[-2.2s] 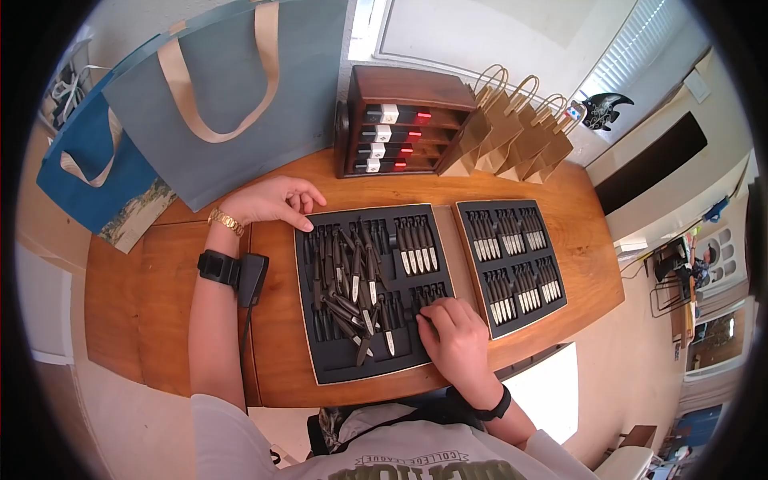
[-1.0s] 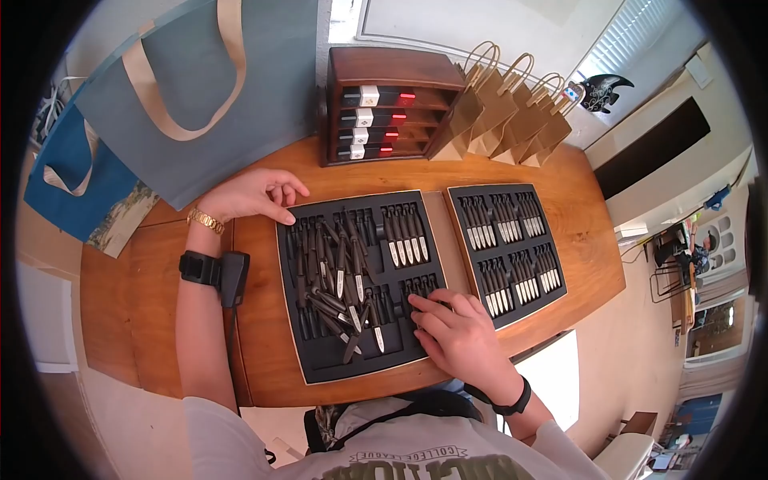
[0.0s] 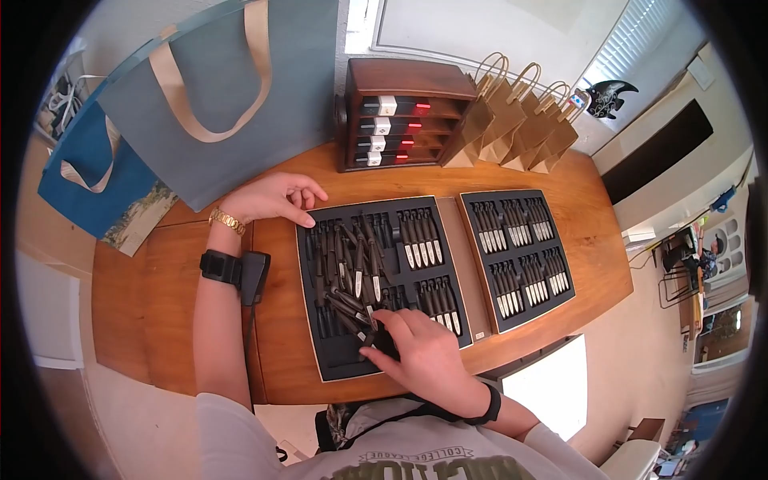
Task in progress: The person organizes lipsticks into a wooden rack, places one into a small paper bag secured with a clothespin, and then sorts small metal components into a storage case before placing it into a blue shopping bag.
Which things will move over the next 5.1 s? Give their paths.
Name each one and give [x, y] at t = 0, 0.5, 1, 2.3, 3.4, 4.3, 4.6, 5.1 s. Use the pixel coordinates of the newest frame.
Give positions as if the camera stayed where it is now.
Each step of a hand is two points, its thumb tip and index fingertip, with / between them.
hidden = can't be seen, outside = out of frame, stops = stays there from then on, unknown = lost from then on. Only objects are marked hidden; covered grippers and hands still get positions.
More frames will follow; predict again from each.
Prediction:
dark metal piece with pale tip: [368, 340] [373, 343] [434, 312] [425, 315] [426, 311] hidden hidden hidden
left hand: [312, 227]/[324, 202] [312, 228]/[324, 203] [312, 228]/[323, 203] [312, 228]/[323, 203] [313, 228]/[323, 205] [336, 286]/[387, 249] [325, 279]/[380, 259] [299, 263]/[316, 229]
right hand: [371, 349]/[382, 315] [367, 345]/[374, 331] [431, 315]/[435, 302] [439, 324]/[431, 306] [435, 335]/[428, 322] [400, 329]/[397, 302] [424, 315]/[419, 283] [353, 274]/[378, 243]

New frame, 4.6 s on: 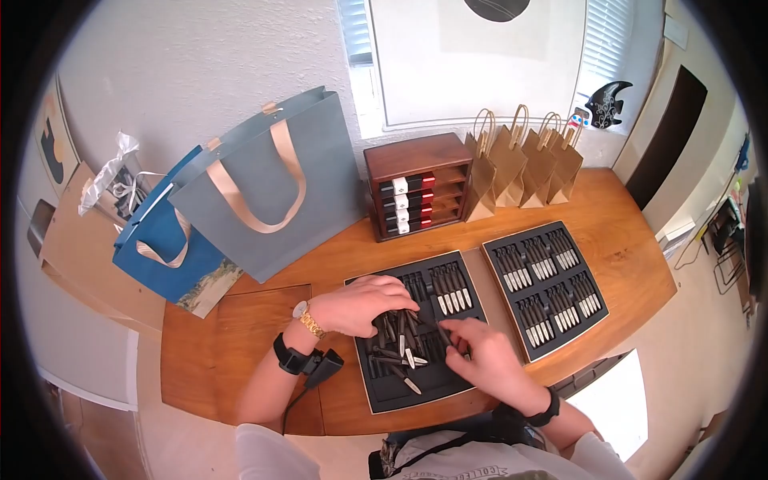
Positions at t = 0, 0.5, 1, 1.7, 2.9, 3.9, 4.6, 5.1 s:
large bunch of dark metal pieces: [397, 325] [386, 311] [382, 312] [382, 295] [485, 301] [486, 293] [495, 307] [495, 307]
left hand: [371, 330]/[414, 310] [350, 319]/[361, 291] [356, 318]/[360, 314] [356, 304]/[357, 289] [360, 305]/[376, 275] [393, 294]/[398, 282] [388, 296]/[393, 289] [394, 286]/[402, 271]
right hand: [451, 351]/[446, 325] [392, 323]/[412, 297] [364, 336]/[392, 280] [386, 313]/[390, 284] [481, 319]/[484, 284] [487, 308]/[493, 270] [432, 363]/[441, 332] [417, 373]/[416, 351]

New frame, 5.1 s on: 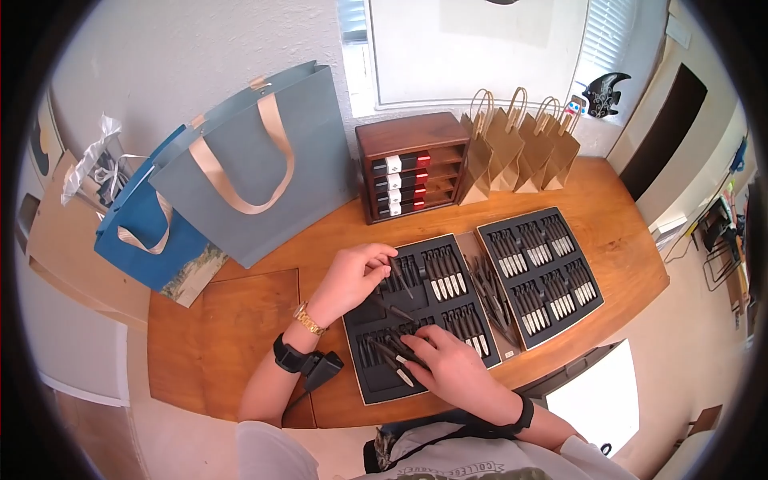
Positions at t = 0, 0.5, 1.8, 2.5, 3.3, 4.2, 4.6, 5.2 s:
small bunch of dark metal pieces: [398, 349] [391, 350] [380, 363] stops
dark metal piece with pale tip: [402, 280] [396, 284] [413, 278] [415, 288] [420, 286] stops
left hand: [386, 270]/[394, 255] [385, 272]/[391, 257] [397, 277]/[408, 259] [408, 277]/[413, 270] [413, 280]/[418, 273] [408, 286]/[421, 279] [399, 290]/[421, 278] [404, 295]/[423, 282]
right hand: [411, 362]/[410, 339] [410, 366]/[413, 332] [436, 336]/[429, 307] [468, 355]/[467, 341] stops

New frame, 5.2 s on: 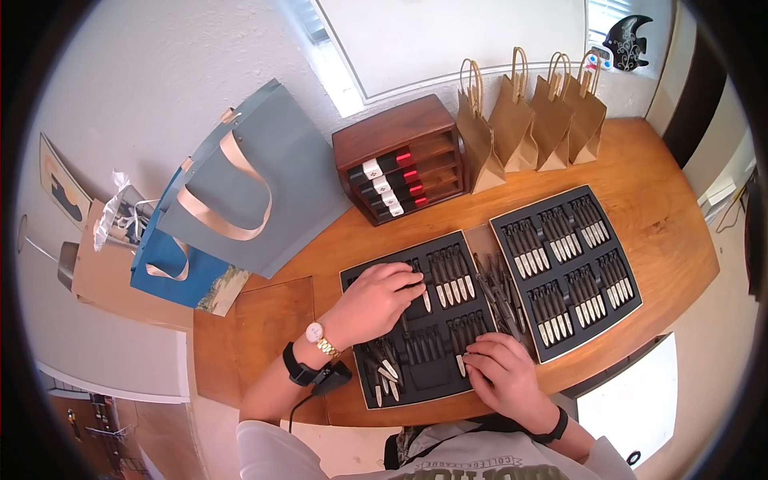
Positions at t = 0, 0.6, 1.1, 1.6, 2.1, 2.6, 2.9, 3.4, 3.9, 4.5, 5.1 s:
dark metal piece with pale tip: [404, 325] [404, 325] [401, 323] [408, 295] [415, 292] [417, 296] [416, 294] [416, 290] stops
dark metal piece with pale tip: hidden hidden hidden hidden hidden hidden hidden hidden [384, 352] [395, 348] [411, 297]
left hand: [403, 303]/[423, 289] [401, 318]/[419, 308] [393, 318]/[407, 314] [406, 289]/[398, 260] [408, 289]/[409, 270] [415, 303]/[415, 284] [420, 308]/[416, 284] [418, 310]/[413, 286] [376, 344]/[383, 334] [381, 343]/[391, 336] [400, 287]/[408, 280]

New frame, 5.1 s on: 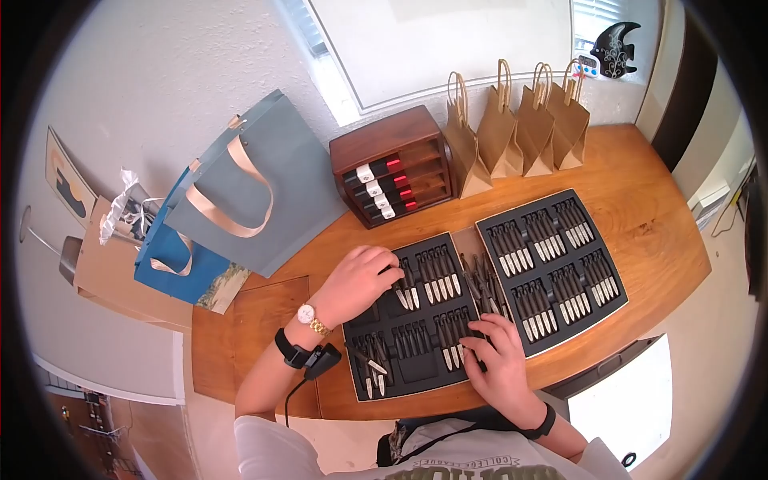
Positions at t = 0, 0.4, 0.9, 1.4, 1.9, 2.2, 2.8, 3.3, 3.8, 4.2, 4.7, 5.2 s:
dark metal piece with pale tip: hidden hidden hidden hidden hidden [367, 286] [373, 302] [392, 294] [394, 294] [393, 293] stops
left hand: [390, 284]/[397, 277] [386, 283]/[388, 275] [386, 287]/[393, 281] [390, 296]/[396, 288] [385, 296]/[390, 288] [355, 296]/[360, 286] [362, 301]/[370, 293] [380, 294]/[391, 285] [383, 300]/[388, 290] [394, 312]/[389, 291] [396, 311]/[389, 288] [349, 292]/[352, 281]

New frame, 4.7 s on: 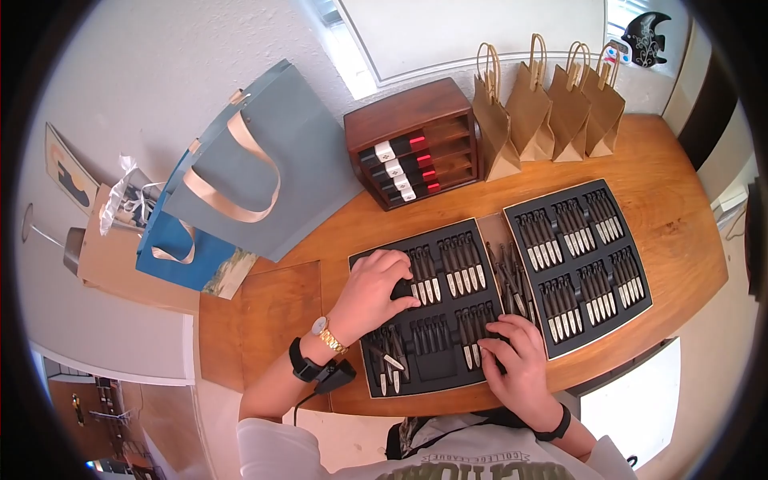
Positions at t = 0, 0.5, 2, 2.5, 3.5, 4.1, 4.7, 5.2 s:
dark metal piece with pale tip: [386, 356] [386, 356] [405, 288] stops
dark metal piece with pale tip: hidden hidden [400, 354] [400, 354] [400, 360] [376, 305] [389, 290] [390, 292]
left hand: [415, 304]/[408, 278] [364, 282]/[368, 271] [390, 292]/[401, 283] [401, 289]/[402, 279] [383, 347]/[396, 343] [366, 292]/[369, 291] [385, 279]/[385, 270] [388, 303]/[388, 285]

